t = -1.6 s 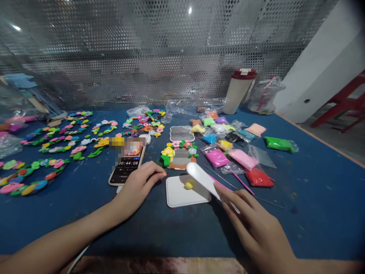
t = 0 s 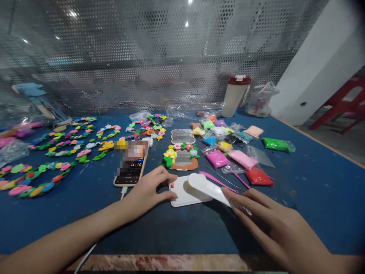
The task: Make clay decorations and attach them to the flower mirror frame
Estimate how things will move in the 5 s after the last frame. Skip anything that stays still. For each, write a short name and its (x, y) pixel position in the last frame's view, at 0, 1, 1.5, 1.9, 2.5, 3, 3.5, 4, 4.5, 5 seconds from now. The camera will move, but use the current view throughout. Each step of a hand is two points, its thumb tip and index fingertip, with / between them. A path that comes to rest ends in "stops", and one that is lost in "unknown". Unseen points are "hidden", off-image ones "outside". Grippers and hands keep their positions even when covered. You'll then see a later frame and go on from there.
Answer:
white plastic comb: (221, 196) (210, 195) (229, 181) (230, 185) (232, 184) (230, 183) (232, 180) (233, 177) stops
yellow clay lump: (190, 183) (191, 172) (188, 170) (186, 172) (182, 175) (189, 177) (198, 171) hidden hidden hidden
left hand: (176, 195)/(179, 180) (180, 200)/(180, 180) (184, 179)/(191, 170) (190, 172)/(192, 173) (191, 185)/(186, 175) (188, 180)/(197, 167) (189, 184)/(189, 164) (183, 204)/(177, 179) (181, 198)/(178, 173) (180, 199)/(179, 175)
right hand: (238, 210)/(221, 192) (223, 209)/(209, 191) (237, 195)/(229, 177) (242, 198)/(233, 182) (241, 192)/(240, 181) (219, 184)/(210, 172) (196, 176)/(190, 172) (196, 202)/(180, 180) (202, 208)/(179, 194) (206, 204)/(182, 192)

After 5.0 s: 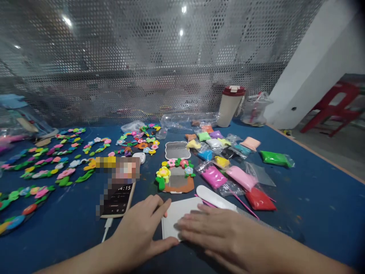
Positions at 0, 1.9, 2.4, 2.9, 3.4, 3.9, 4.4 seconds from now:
right hand: (203, 251)/(175, 234) (196, 235)/(179, 216) (195, 229)/(176, 212) unknown

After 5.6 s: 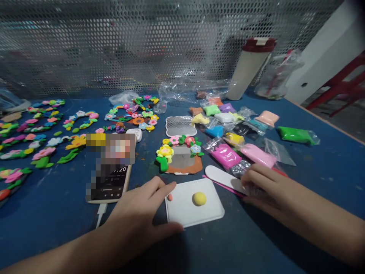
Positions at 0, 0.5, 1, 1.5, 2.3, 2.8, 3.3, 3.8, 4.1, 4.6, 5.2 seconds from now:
white plastic comb: (238, 185) (244, 184) (243, 178) (223, 214) (214, 197) (213, 189) (217, 185) (212, 188) (210, 208) (212, 211) (209, 197)
yellow clay lump: (199, 199) (199, 199) (199, 199) (195, 202) (189, 207) (185, 199) (186, 195) (184, 194) (183, 194) (184, 196) (183, 198)
white rectangular plastic lid: (194, 202) (194, 202) (184, 206) stops
left hand: (175, 222)/(174, 185) (176, 228)/(174, 187) (165, 230)/(173, 185) (167, 223)/(173, 185) (169, 223)/(171, 183) (170, 221)/(172, 182) (169, 222)/(172, 182) (169, 223)/(172, 183) stops
right hand: (240, 192)/(240, 189) (265, 191)/(245, 185) (277, 200)/(247, 182) (249, 224)/(215, 205) (239, 212)/(208, 198) (233, 203)/(207, 189) (234, 198)/(210, 181) (230, 205)/(204, 191) (230, 209)/(204, 197) (233, 216)/(206, 203) (229, 211)/(204, 193)

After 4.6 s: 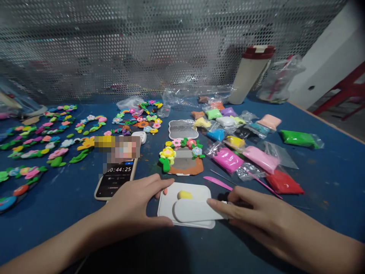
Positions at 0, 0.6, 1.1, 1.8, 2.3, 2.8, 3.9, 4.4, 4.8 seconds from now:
white plastic comb: (212, 211) (210, 197) (212, 197) (212, 198) (212, 197) (213, 196) (210, 202) (211, 202) (232, 179)
right hand: (232, 215)/(206, 202) (228, 211)/(204, 192) (229, 208)/(206, 191) (229, 211)/(203, 192) (230, 216)/(203, 199) (231, 214)/(205, 197) (226, 215)/(201, 198) (227, 212)/(202, 196) (239, 191)/(227, 175)

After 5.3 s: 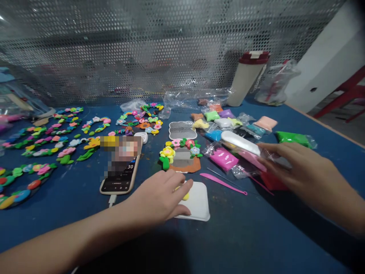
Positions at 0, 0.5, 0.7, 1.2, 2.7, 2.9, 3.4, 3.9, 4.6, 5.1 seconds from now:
white rectangular plastic lid: (193, 201) (192, 201) (187, 199) (182, 199) (186, 202) (183, 204) (179, 206) (177, 201) (180, 196) (180, 196)
pink plastic sculpting knife: (223, 183) (223, 183) (223, 183) (223, 183) (223, 183) (223, 183) (215, 187) (212, 181) (196, 198) (196, 200)
left hand: (186, 210)/(188, 186) (188, 207)/(186, 186) (182, 203)/(177, 176) (173, 207)/(172, 181) (188, 204)/(178, 189) (189, 228)/(179, 211) (183, 245)/(167, 235) (177, 225)/(163, 230) (178, 215)/(165, 220) (177, 214)/(166, 220)
right hand: (265, 159)/(261, 153) (255, 166)/(249, 157) (227, 180)/(223, 177) (232, 177)/(219, 177) (231, 178)/(231, 178) (240, 176)/(232, 178) (226, 193)/(222, 200) (228, 185)/(216, 189) (201, 206)/(201, 219) (200, 208)/(197, 216)

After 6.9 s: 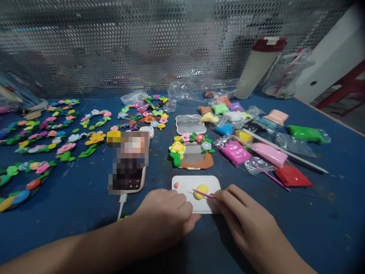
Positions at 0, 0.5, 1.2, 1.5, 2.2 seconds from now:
left hand: (196, 213)/(182, 220) (195, 212)/(182, 220) (191, 211)/(202, 200) (192, 211)/(204, 199) (192, 213)/(203, 196)

